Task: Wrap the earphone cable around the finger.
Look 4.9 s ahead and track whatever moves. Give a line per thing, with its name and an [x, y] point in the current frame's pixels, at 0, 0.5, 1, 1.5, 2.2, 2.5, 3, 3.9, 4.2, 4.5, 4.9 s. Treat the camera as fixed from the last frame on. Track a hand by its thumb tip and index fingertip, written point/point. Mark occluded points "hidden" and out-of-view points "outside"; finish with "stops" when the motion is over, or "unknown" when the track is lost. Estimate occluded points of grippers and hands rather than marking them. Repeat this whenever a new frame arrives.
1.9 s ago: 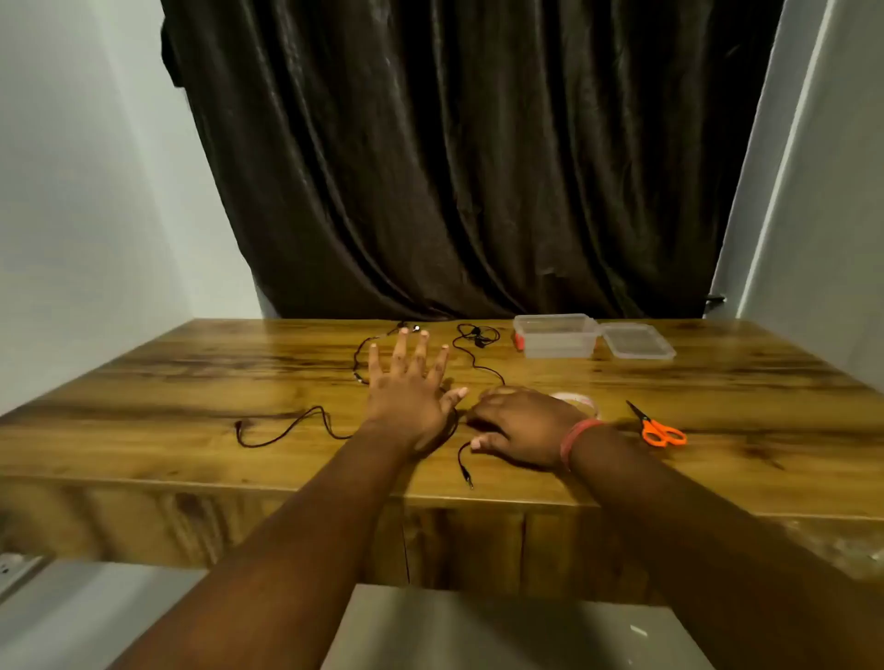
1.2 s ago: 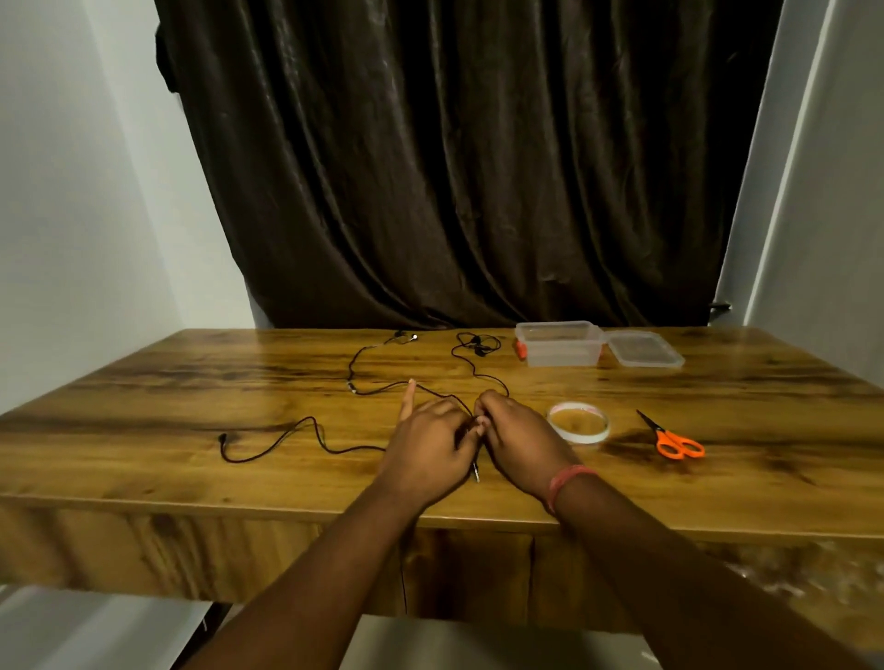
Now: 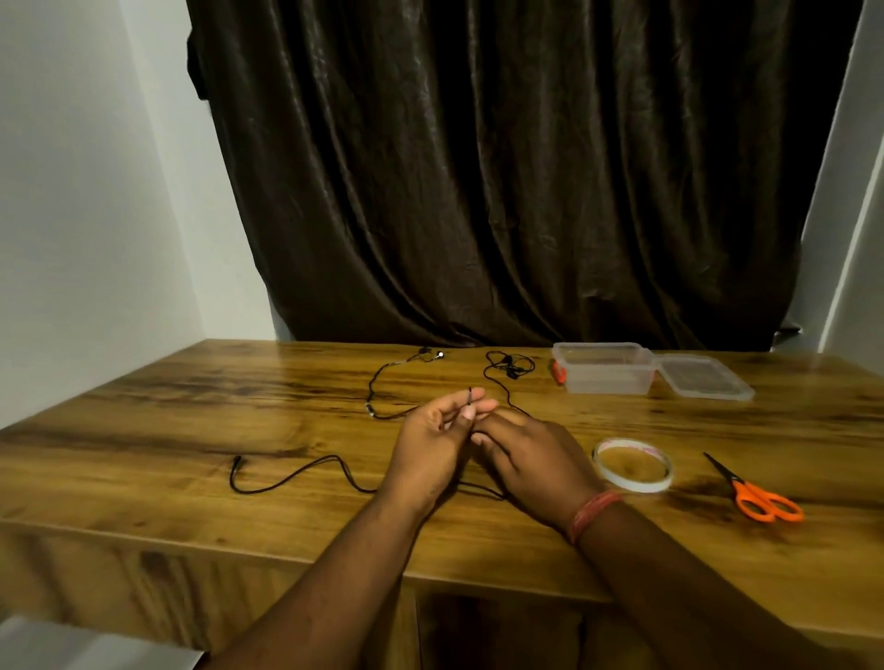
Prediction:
black wired earphones: [508, 399] [506, 414] [467, 426] [504, 427] [459, 409] [490, 420] [497, 426] [487, 416] [505, 432] [479, 415] [465, 413]
left hand: [475, 411]/[487, 392] [496, 438]/[517, 434] [464, 410]/[475, 387] [497, 441]/[520, 443] [455, 404]/[470, 385] [487, 418]/[508, 428] [488, 430]/[511, 433] [486, 424]/[506, 418] [500, 442]/[520, 448] [477, 422]/[501, 414] [460, 407]/[471, 386]
right hand: [479, 434]/[470, 429] [515, 407]/[509, 415] [475, 448]/[475, 446] [516, 410]/[514, 416] [480, 442]/[483, 450] [495, 425]/[493, 430] [510, 413]/[505, 423] [492, 425]/[491, 432] [513, 412]/[511, 420] [504, 423]/[501, 436] [480, 448]/[483, 451]

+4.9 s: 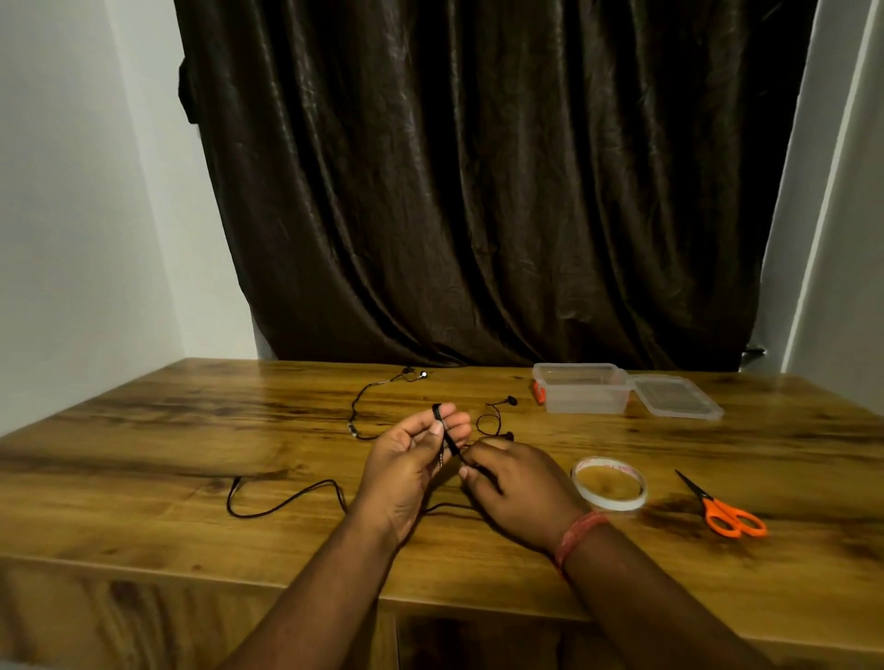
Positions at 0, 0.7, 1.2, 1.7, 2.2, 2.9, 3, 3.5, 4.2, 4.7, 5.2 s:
black wired earphones: [446, 434] [482, 448] [451, 437] [447, 433] [482, 448] [442, 431] [448, 432] [481, 450] [446, 431] [448, 437] [473, 452]
left hand: [442, 427]/[453, 406] [478, 454]/[497, 463] [448, 431]/[464, 417] [450, 436]/[464, 420] [478, 454]/[497, 459] [440, 427]/[453, 407] [446, 433]/[462, 415] [474, 454]/[496, 457] [442, 425]/[455, 407] [439, 431]/[455, 426] [465, 449]/[479, 461]
right hand: [461, 468]/[464, 471] [495, 427]/[490, 432] [469, 461]/[462, 457] [465, 458]/[459, 455] [496, 429]/[494, 435] [455, 472]/[460, 476] [456, 468]/[456, 468] [495, 431]/[493, 436] [460, 464]/[457, 460] [497, 439]/[492, 442] [487, 453]/[472, 418]

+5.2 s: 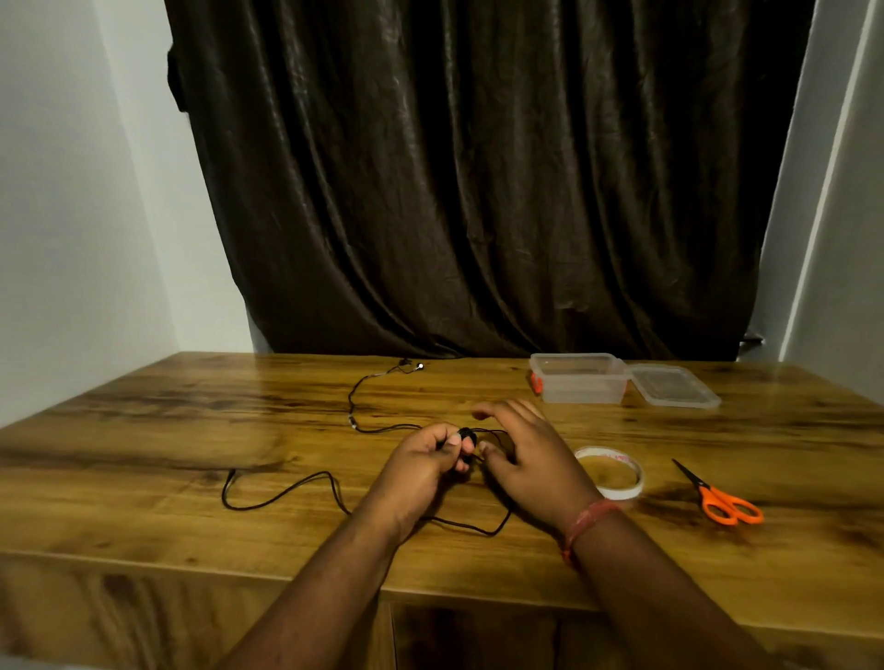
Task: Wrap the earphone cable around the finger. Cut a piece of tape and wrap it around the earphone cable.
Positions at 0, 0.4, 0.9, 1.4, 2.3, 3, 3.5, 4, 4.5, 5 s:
black wired earphones: [468, 442] [474, 453] [475, 454] [477, 453] [484, 447] [486, 449] [483, 449] [460, 429] [458, 422] [476, 419]
roll of clear tape: [608, 472] [608, 472] [608, 472] [608, 472] [608, 472] [608, 472] [608, 472] [608, 472] [578, 460] [527, 464]
left hand: [460, 439]/[474, 451] [462, 438]/[479, 456] [469, 435]/[473, 438] [467, 436]/[466, 435] [474, 441]/[467, 435] [465, 447]/[476, 445] [460, 427]/[479, 445] [444, 418]/[465, 426] [462, 431]/[469, 419] [512, 464]/[498, 438]
right hand: [482, 444]/[467, 408] [478, 446]/[459, 431] [484, 434]/[471, 426] [481, 430]/[480, 432] [488, 422]/[489, 423] [488, 425]/[487, 427] [489, 423]/[488, 425] [557, 444]/[555, 430] [571, 469]/[572, 468] [522, 482]/[525, 477]

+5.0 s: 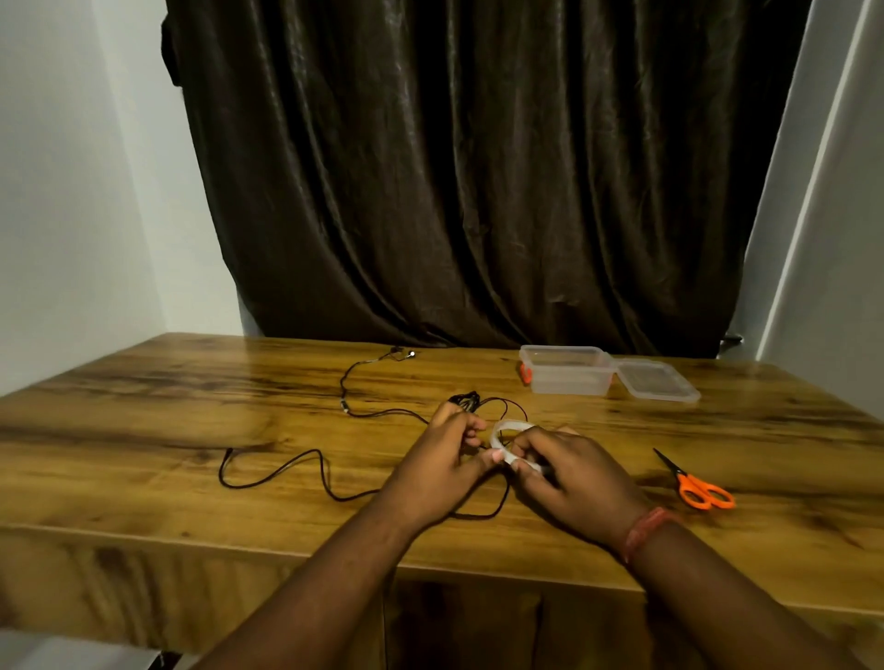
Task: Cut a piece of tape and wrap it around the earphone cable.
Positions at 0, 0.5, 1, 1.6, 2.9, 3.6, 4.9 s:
black wired earphones: [468, 405] [484, 421] [479, 416] [468, 406] [459, 406] [455, 405] [450, 403]
roll of clear tape: [519, 445] [525, 447] [511, 446] [511, 442] [470, 470] [468, 473] [461, 468]
orange-handled scissors: [693, 485] [693, 485] [693, 485] [693, 485] [693, 485] [688, 486] [587, 510]
left hand: [502, 448]/[489, 423] [492, 443]/[492, 446] [481, 443]/[483, 444] [460, 427]/[469, 430] [443, 412]/[455, 417] [438, 411]/[450, 417] [436, 411]/[447, 415]
right hand: [511, 465]/[514, 461] [515, 467]/[516, 466] [524, 454]/[513, 456] [536, 444]/[529, 457] [561, 431]/[551, 425] [667, 481]/[688, 483] [609, 524]/[604, 508]

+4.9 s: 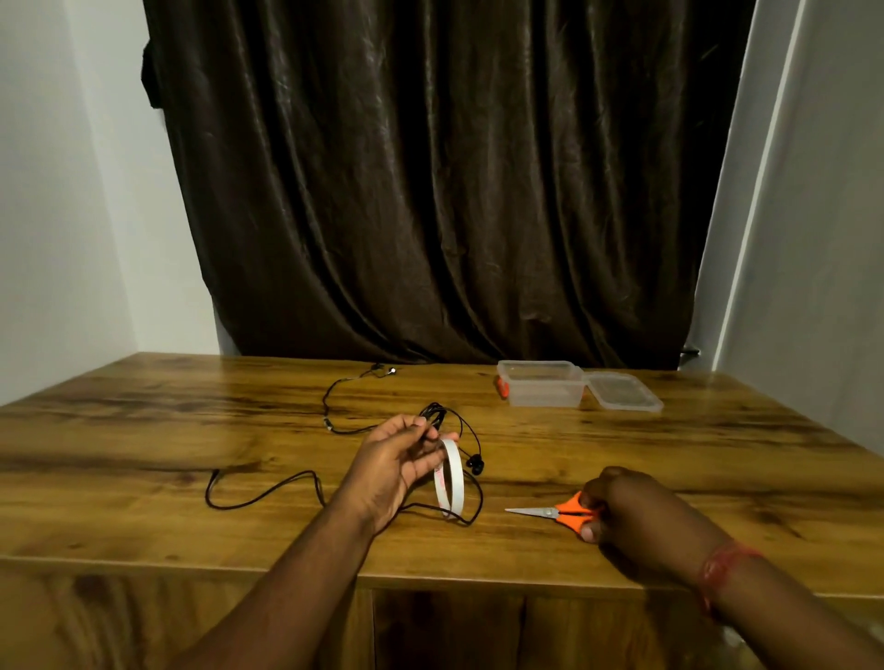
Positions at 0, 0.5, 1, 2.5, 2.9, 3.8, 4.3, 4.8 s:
black wired earphones: [435, 417] [427, 410] [423, 407] [419, 409] [417, 408] [419, 408] [416, 406] [404, 408]
roll of clear tape: [449, 478] [445, 467] [459, 442] [445, 451] [443, 454] [455, 450] [450, 452] [432, 461]
orange-handled scissors: [564, 514] [480, 414] [517, 399] [448, 454] [443, 458] [445, 458] [447, 453] [523, 440]
left hand: [422, 426]/[433, 429] [419, 424]/[426, 426] [412, 419]/[420, 418] [411, 416]/[419, 413] [411, 416]/[417, 414] [411, 416]/[416, 415] [407, 417]/[415, 413] [397, 415]/[405, 412]
right hand: [584, 527]/[579, 512] [468, 441]/[453, 443] [503, 420]/[492, 422] [446, 457]/[412, 512] [445, 460]/[414, 515] [442, 466]/[417, 499] [441, 463]/[432, 498] [523, 458]/[522, 487]

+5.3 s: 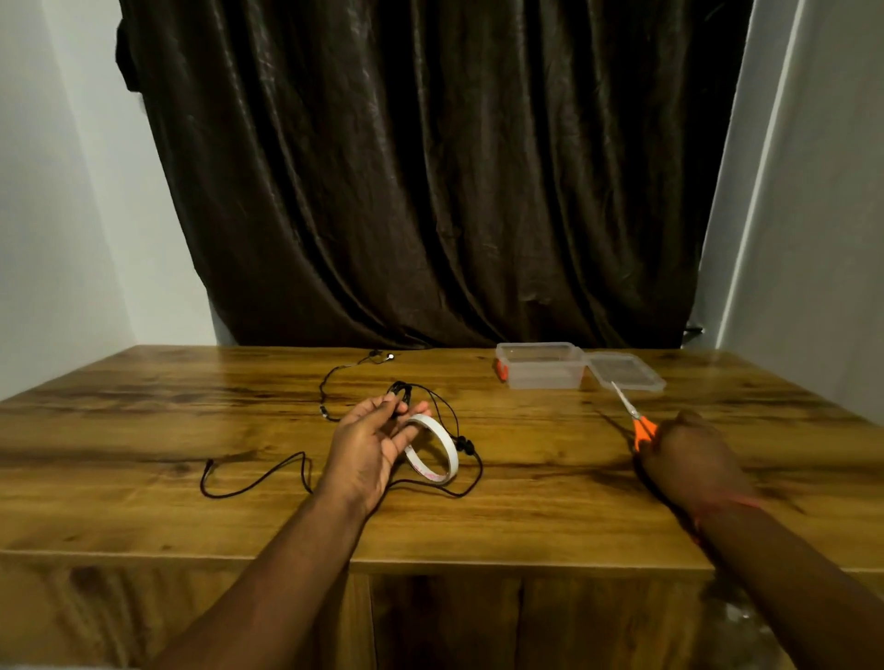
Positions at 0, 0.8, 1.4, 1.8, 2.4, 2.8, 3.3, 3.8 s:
black wired earphones: [403, 395] [408, 398] [411, 394] [388, 395] [403, 397] [440, 419] [449, 420] [457, 434]
roll of clear tape: [431, 448] [435, 450] [439, 441] [536, 423] [584, 437] stops
orange-handled scissors: [639, 423] [637, 438] [642, 446] stops
left hand: [395, 402]/[404, 401] [397, 405]/[407, 404] [400, 402]/[410, 404] [378, 401]/[390, 396] [390, 402]/[402, 399] [429, 412]/[435, 422] [443, 422]/[447, 427] [447, 420]/[456, 432]
right hand: [643, 445]/[662, 462] [627, 429]/[646, 429] [445, 451]/[449, 456] [523, 440]/[521, 436] [586, 449]/[567, 434] [485, 429]/[482, 422] [449, 428]/[450, 428] [470, 415]/[468, 416]

